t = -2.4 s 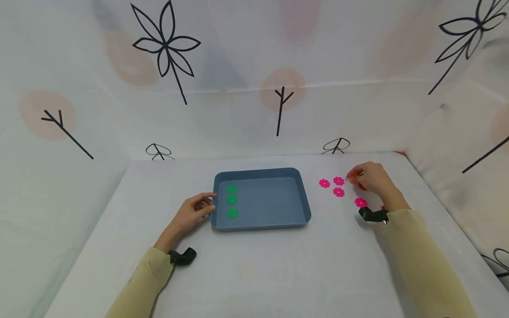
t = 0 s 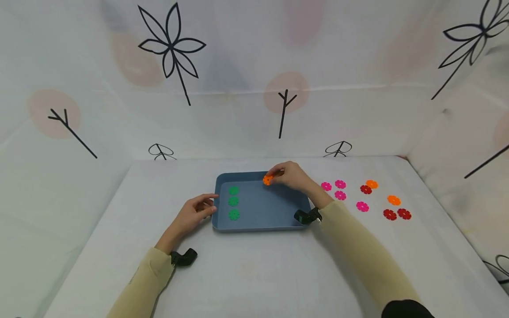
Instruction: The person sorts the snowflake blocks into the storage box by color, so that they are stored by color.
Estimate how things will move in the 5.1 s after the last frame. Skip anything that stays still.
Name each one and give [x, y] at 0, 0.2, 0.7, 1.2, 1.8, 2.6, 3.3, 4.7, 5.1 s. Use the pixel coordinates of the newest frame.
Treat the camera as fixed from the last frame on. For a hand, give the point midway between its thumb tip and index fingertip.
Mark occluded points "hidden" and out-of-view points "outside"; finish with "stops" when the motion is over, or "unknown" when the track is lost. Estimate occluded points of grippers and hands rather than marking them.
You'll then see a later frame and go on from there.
orange snowflake block: [268, 179] [262, 183] [257, 187] [254, 189] [250, 190] stops
right hand: [276, 179] [270, 182] [265, 186] [262, 189] [258, 192] [264, 183] [318, 170] [381, 183] [380, 183]

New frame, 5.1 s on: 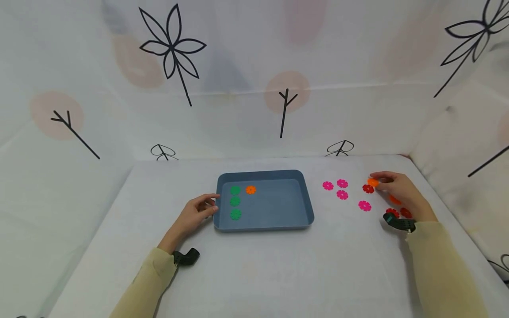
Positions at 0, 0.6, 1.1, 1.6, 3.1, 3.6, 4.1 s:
orange snowflake block: [374, 183] [374, 182] [375, 182] [378, 181] [354, 173] [318, 176] [291, 181]
right hand: [382, 182] [382, 182] [383, 182] [387, 176] [363, 172] [327, 176] [300, 180]

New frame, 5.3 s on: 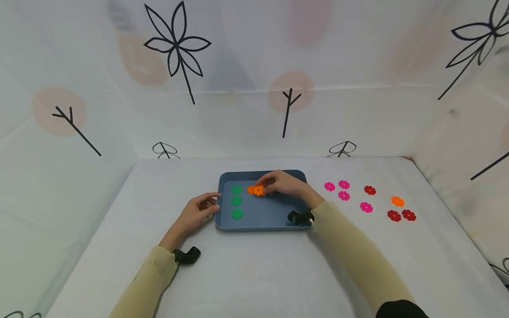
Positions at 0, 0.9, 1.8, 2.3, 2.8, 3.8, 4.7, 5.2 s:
orange snowflake block: [259, 190] [257, 196] [254, 198] stops
right hand: [266, 189] [265, 195] [265, 194] [265, 194] [265, 193] [320, 177] [408, 194] [407, 197]

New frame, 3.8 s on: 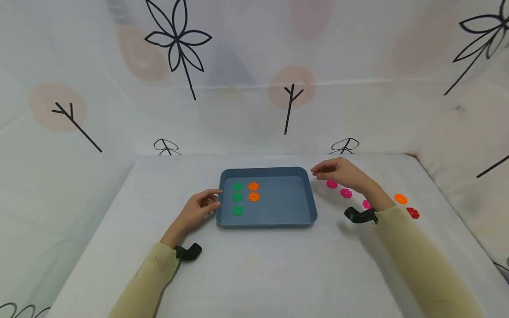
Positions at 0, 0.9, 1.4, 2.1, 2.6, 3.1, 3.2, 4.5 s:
orange snowflake block: [401, 199] [401, 199] [401, 199] [401, 196] [400, 196] [401, 195] [401, 194] [381, 188]
right hand: [323, 174] [411, 191] [410, 195] [410, 196] [408, 197] [410, 195] [411, 195] [394, 186]

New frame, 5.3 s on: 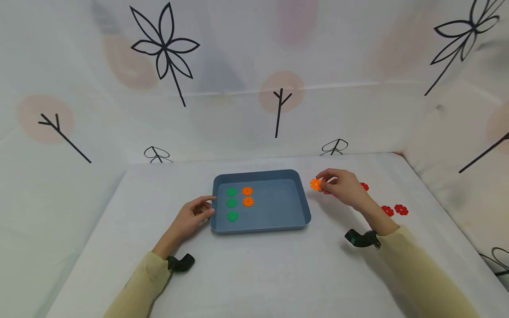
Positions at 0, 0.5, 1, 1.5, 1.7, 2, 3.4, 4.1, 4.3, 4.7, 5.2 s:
orange snowflake block: [317, 184] [288, 183] [267, 193] [256, 205] [254, 207] [252, 210] stops
right hand: [326, 183] [298, 181] [274, 190] [262, 201] [260, 204] [258, 206] [259, 202] [309, 176] [331, 175] [365, 178] [371, 185]

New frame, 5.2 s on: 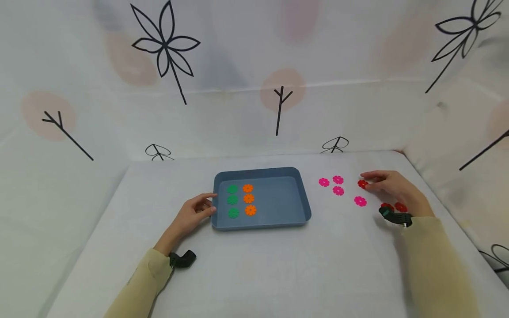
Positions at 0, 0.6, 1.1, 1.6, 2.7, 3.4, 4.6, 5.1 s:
red snowflake block: [363, 184] [362, 184] [364, 184] [365, 183] [324, 165] [290, 166] [272, 176] [271, 181]
right hand: [371, 182] [369, 183] [368, 185] [370, 180] [334, 160] [300, 163] [280, 174] [280, 179]

